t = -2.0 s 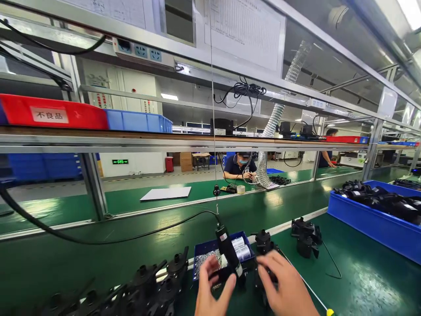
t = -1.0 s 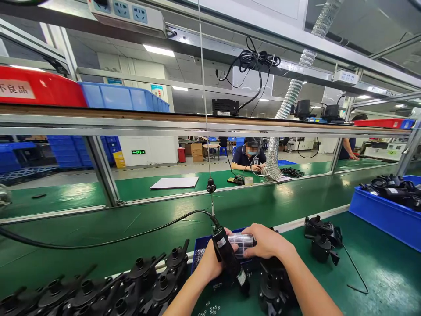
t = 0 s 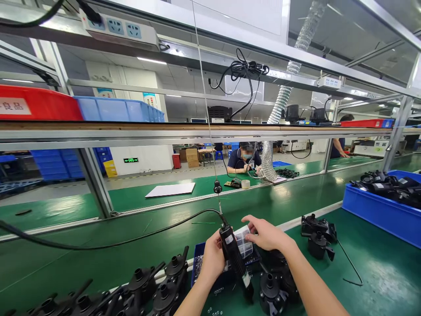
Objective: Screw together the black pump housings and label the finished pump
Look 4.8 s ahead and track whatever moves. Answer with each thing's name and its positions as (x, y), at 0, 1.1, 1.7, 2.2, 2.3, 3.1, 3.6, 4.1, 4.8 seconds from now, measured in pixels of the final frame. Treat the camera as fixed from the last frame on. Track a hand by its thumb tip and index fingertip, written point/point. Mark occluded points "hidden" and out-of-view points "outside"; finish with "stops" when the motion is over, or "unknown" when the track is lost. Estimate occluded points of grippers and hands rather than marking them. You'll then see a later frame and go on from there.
black electric screwdriver: (234, 255) (203, 264) (190, 260) stops
left hand: (238, 241)/(235, 231) (204, 231)/(182, 215) (237, 237)/(238, 236) (234, 233)/(236, 234) (233, 233)/(236, 235) (234, 233)/(235, 241) (229, 232)/(230, 234) (230, 232)/(232, 242) (237, 236)/(238, 239)
right hand: (247, 236)/(242, 224) (251, 228)/(253, 231) (251, 232)/(247, 228) (248, 236)/(248, 233) (248, 234)/(249, 234) (246, 235)/(247, 236) (244, 229)/(239, 212) (239, 225)/(242, 198) (238, 231)/(237, 203)

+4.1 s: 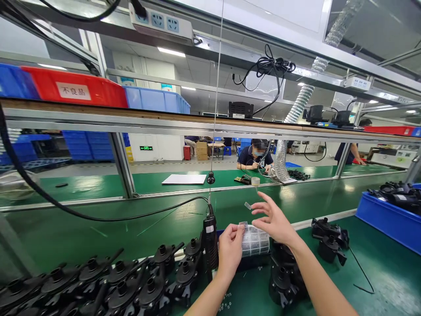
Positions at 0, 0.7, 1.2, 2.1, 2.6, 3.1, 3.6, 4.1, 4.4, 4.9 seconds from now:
sheet of silver labels: (255, 240) (258, 239) (253, 243) (244, 243) stops
black pump housing: hidden hidden outside (244, 301) (241, 297) (239, 296) (236, 295) (244, 302) outside outside
black pump housing: (282, 286) (282, 286) (282, 286) hidden hidden hidden hidden hidden (276, 279) (256, 298)
small silver label: hidden hidden (260, 216) (252, 306) (249, 309) (247, 308) (245, 309) outside outside hidden
small silver label: (248, 206) (246, 205) (263, 193) (252, 251) (251, 251) (250, 250) (249, 257) (254, 249) (257, 244) (261, 238)
small silver label: hidden hidden (271, 184) (261, 242) (257, 246) (256, 246) (255, 258) (261, 246) (265, 240) (270, 231)
left hand: (245, 223)/(244, 233) (251, 227)/(251, 230) (257, 250)/(246, 229) outside/(243, 280) (242, 313)/(241, 279) (243, 310)/(242, 279) (245, 311)/(241, 279) outside/(248, 288) outside/(253, 311) outside/(245, 276)
right hand: (254, 218)/(257, 193) (252, 223)/(252, 197) (267, 214)/(274, 191) (265, 284)/(266, 250) (261, 292)/(260, 257) (260, 290)/(258, 257) (261, 298)/(254, 267) (249, 308)/(255, 255) (272, 268)/(275, 234) (270, 262)/(275, 235)

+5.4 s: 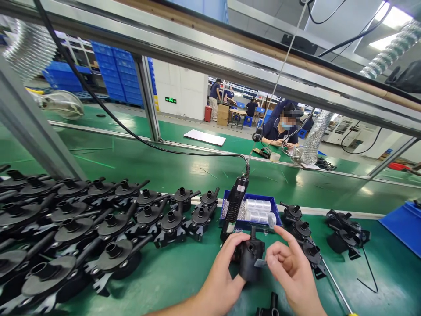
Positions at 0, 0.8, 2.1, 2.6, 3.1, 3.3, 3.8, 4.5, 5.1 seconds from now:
black pump housing: (250, 257) (250, 258) (238, 289) (233, 308) stops
black pump housing: (312, 259) (312, 259) (305, 258) (261, 267) (251, 255) (252, 255) (251, 256) stops
small silver label: (260, 262) (254, 267) (236, 296) hidden hidden hidden hidden hidden hidden
small silver label: (272, 220) (268, 224) hidden (278, 216) (265, 259) (259, 266) (256, 264) (253, 263) hidden
left hand: (248, 268)/(249, 240) (249, 268)/(250, 242) outside/(242, 281) (258, 287)/(266, 242) (248, 265)/(250, 238) (250, 263)/(250, 237) (249, 265)/(249, 238) (249, 263)/(249, 237) (245, 263)/(247, 235)
right hand: (273, 250)/(276, 228) (261, 252)/(270, 229) (312, 239)/(332, 221) (276, 240)/(280, 220) (273, 249)/(274, 265) (265, 253)/(267, 270) (261, 252)/(266, 270) (258, 259)/(261, 270) (256, 263)/(251, 237)

